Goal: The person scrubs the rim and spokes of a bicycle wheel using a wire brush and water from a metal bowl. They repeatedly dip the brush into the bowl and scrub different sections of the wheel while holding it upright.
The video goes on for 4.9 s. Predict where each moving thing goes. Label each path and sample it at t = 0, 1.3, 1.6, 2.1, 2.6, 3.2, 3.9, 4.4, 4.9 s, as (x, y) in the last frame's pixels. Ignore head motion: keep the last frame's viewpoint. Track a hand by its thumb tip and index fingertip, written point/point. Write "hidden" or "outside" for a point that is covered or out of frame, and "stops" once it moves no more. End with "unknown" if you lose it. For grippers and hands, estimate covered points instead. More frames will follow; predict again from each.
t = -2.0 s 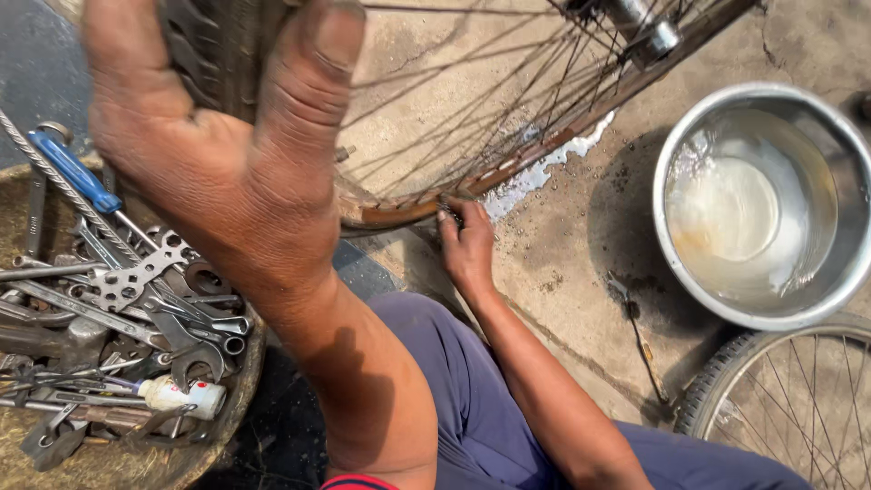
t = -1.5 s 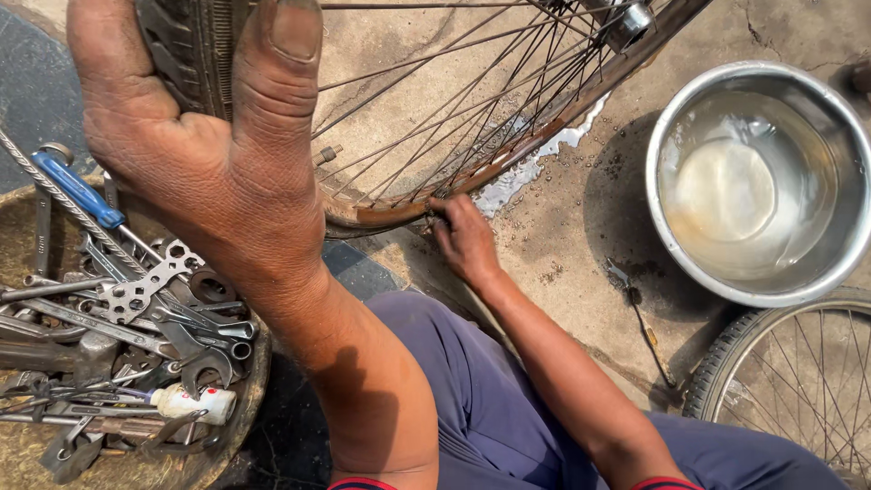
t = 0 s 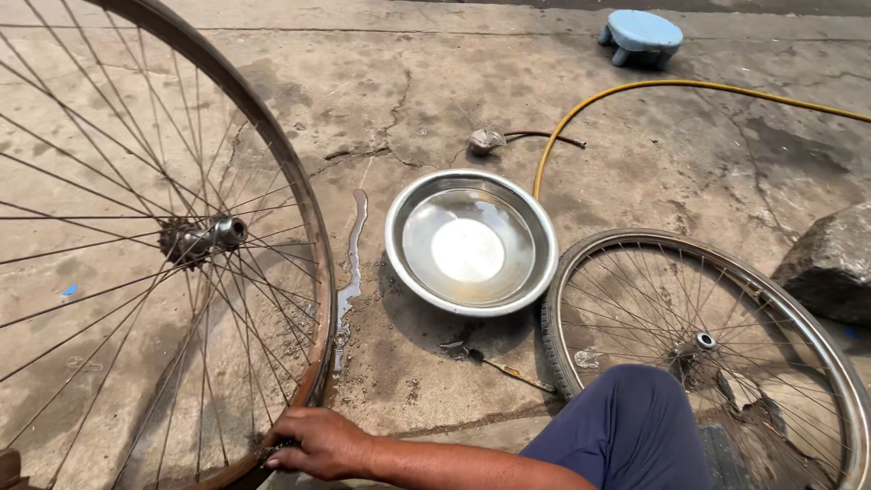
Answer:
rusty bicycle wheel with black tire: (170, 242) (95, 380) (107, 362) (130, 350) (114, 353) (113, 352) (115, 350) (115, 356) (120, 358)
small dark wire scrubber: (276, 448) (289, 381) (304, 352) (302, 366) (299, 380) (311, 363) (308, 353) (301, 365) (296, 357)
left hand: (99, 371)/outside outside outside outside outside outside outside outside (25, 427)/outside
right hand: (275, 465)/(273, 447) (284, 400)/(281, 392) (301, 368)/(297, 364) (441, 253)/(445, 253) (303, 373)/(298, 358) (308, 373)/(301, 365) (307, 357)/(308, 348) (297, 358)/(293, 350) (300, 370)/(296, 361)

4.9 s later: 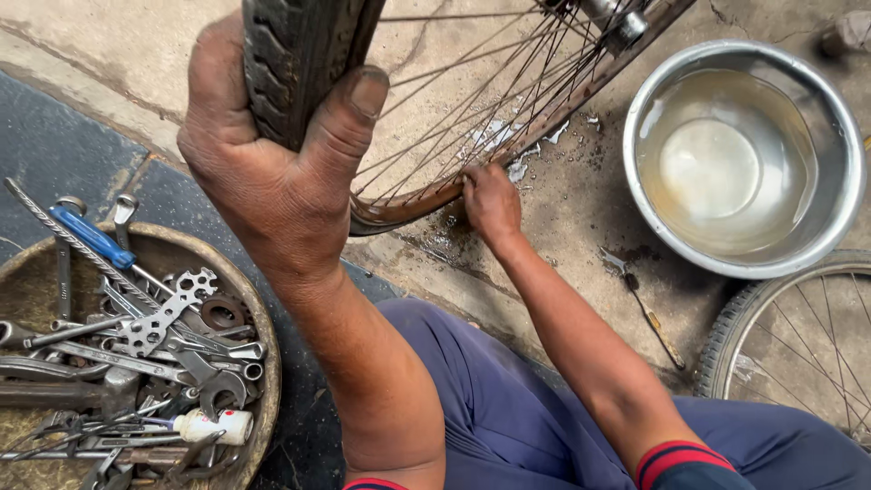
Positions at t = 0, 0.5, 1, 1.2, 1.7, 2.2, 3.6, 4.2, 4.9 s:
rusty bicycle wheel with black tire: (470, 88) (478, 71) (471, 93) (464, 93) (453, 87) (459, 83) (428, 84) (424, 77) (445, 77)
small dark wire scrubber: (465, 181) (451, 199) (446, 223) (449, 211) (456, 207) (459, 203) (432, 218) (400, 217) (467, 205)
left hand: (378, 103)/(306, 57) (366, 85)/(290, 53) (361, 74)/(289, 38) (359, 76)/(286, 40) (329, 92)/(265, 51) (337, 98)/(266, 50) (308, 75)/(235, 27) (280, 95)/(228, 48) (331, 86)/(267, 44)
right hand: (463, 195)/(462, 184) (450, 207)/(449, 189) (447, 206)/(444, 191) (450, 205)/(449, 191) (449, 216)/(447, 191) (474, 198)/(477, 178) (429, 214)/(430, 204) (407, 220)/(409, 209) (487, 186)/(485, 179)

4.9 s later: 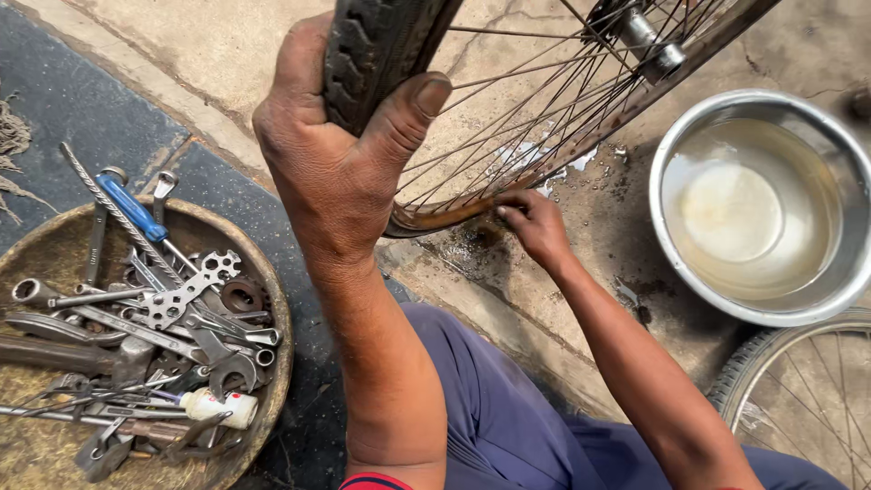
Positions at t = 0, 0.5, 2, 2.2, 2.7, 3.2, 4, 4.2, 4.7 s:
rusty bicycle wheel with black tire: (538, 95) (528, 97) (517, 82) (523, 93) (529, 87) (531, 87) (529, 88) (517, 92) (540, 82)
small dark wire scrubber: (495, 222) (712, 210) (519, 193) (523, 194) (519, 194) (509, 218) (531, 207) (535, 190) (519, 213)
left hand: (438, 90)/(379, 47) (447, 105)/(372, 27) (444, 107)/(375, 39) (456, 98)/(389, 40) (441, 79)/(372, 35) (433, 90)/(365, 45) (451, 112)/(376, 45) (456, 115)/(377, 21) (459, 96)/(376, 31)
right hand: (517, 206)/(517, 199) (708, 203)/(711, 199) (518, 196)/(515, 190) (517, 199)/(516, 191) (519, 198)/(519, 190) (516, 208)/(515, 199) (534, 193)/(536, 190) (536, 194)/(536, 188) (522, 196)/(524, 188)

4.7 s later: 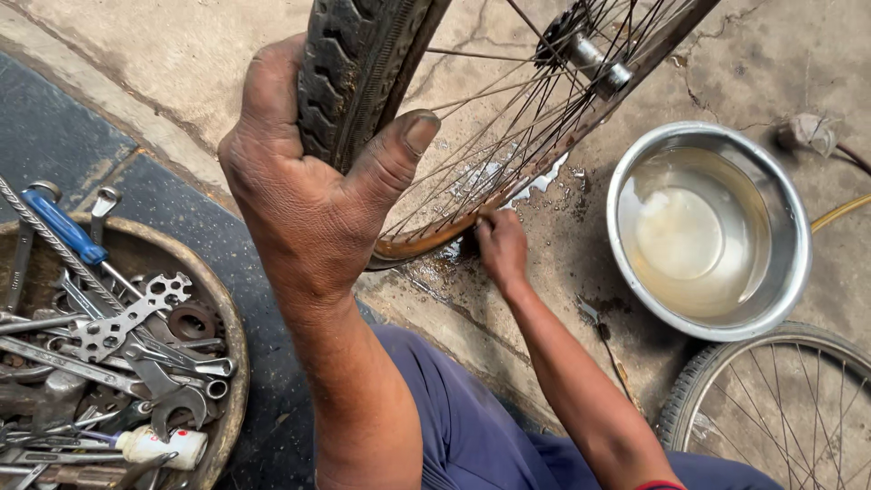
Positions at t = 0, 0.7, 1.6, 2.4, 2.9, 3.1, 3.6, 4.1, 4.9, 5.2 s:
rusty bicycle wheel with black tire: (504, 109) (488, 117) (497, 114) (486, 115) (481, 120) (499, 124) (502, 116) (475, 109) (556, 71) (576, 35)
small dark wire scrubber: (482, 226) (474, 235) (459, 225) (442, 242) (439, 243) (465, 232) (641, 228) (447, 229) (456, 247) (424, 293)
left hand: (428, 122)/(343, 56) (413, 115)/(334, 49) (422, 115)/(356, 72) (396, 109)/(316, 59) (391, 119)/(319, 64) (412, 122)/(345, 79) (425, 128)/(349, 58) (396, 113)/(317, 57) (483, 189)/(338, 42) (459, 207)/(343, 36)
right hand: (485, 210)/(486, 202) (489, 214)/(487, 207) (454, 221)/(455, 213) (451, 236)/(451, 224) (440, 241)/(440, 227) (488, 222)/(485, 211) (642, 221)/(641, 219) (449, 237)/(452, 224) (454, 228)/(447, 222) (418, 260)/(412, 257)

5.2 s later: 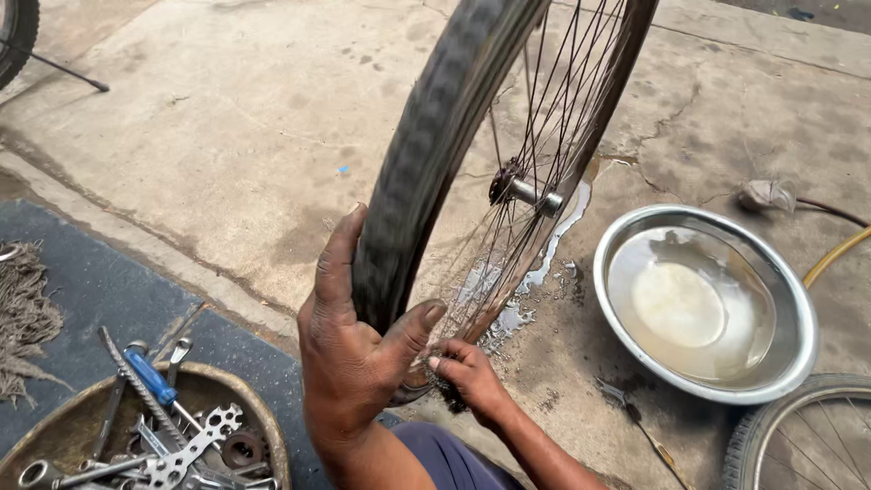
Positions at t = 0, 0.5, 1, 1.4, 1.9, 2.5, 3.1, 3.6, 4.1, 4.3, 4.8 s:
rusty bicycle wheel with black tire: (504, 184) (494, 196) (490, 198) (489, 198) (490, 196) (469, 241) (446, 248) (452, 252) (463, 245) (455, 245) (463, 240)
small dark wire scrubber: (448, 388) (448, 387) (464, 370) (456, 367) (463, 362) (461, 344) (448, 336) (464, 323) (429, 352) (463, 328) (479, 325)
left hand: (449, 300)/(361, 206) (429, 267)/(348, 200) (429, 272)/(344, 200) (431, 254)/(355, 193) (427, 267)/(351, 201) (406, 252)/(335, 205) (384, 250)/(319, 213) (397, 252)/(336, 205) (412, 259)/(354, 213) (400, 263)/(344, 215) (403, 260)/(350, 214)
right hand: (438, 356)/(434, 355) (444, 385)/(441, 374) (463, 361)/(461, 357) (460, 352)/(461, 344) (459, 353)/(459, 350) (451, 348)/(452, 338) (447, 337)/(445, 333) (450, 335)/(449, 326) (444, 336)/(441, 325) (448, 337)/(446, 326) (490, 317)/(485, 310)

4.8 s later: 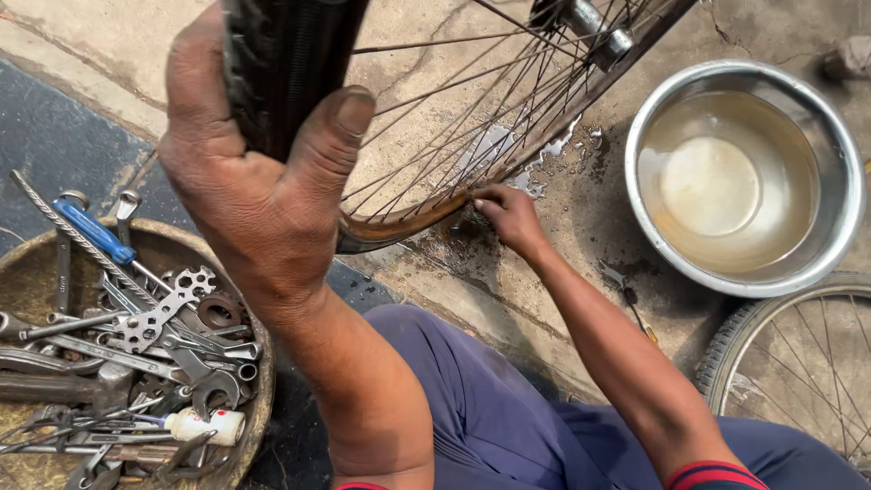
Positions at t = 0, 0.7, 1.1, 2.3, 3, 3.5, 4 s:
rusty bicycle wheel with black tire: (463, 95) (443, 119) (405, 131) (430, 110) (408, 209) (410, 179) (460, 120)
small dark wire scrubber: (479, 208) (552, 199) (477, 214) (434, 242) hidden hidden (492, 266)
left hand: (364, 125)/(279, 40) (357, 111)/(293, 63) (297, 115)/(233, 70) (361, 87)/(284, 50) (405, 116)/(338, 59) (413, 117)/(349, 50) (474, 156)/(378, 45)
right hand: (492, 201)/(488, 192) (548, 170)/(547, 164) (466, 217)/(461, 209) (450, 233)/(451, 221) (465, 228)/(471, 221) (463, 227)/(471, 220) (467, 208)/(461, 203)

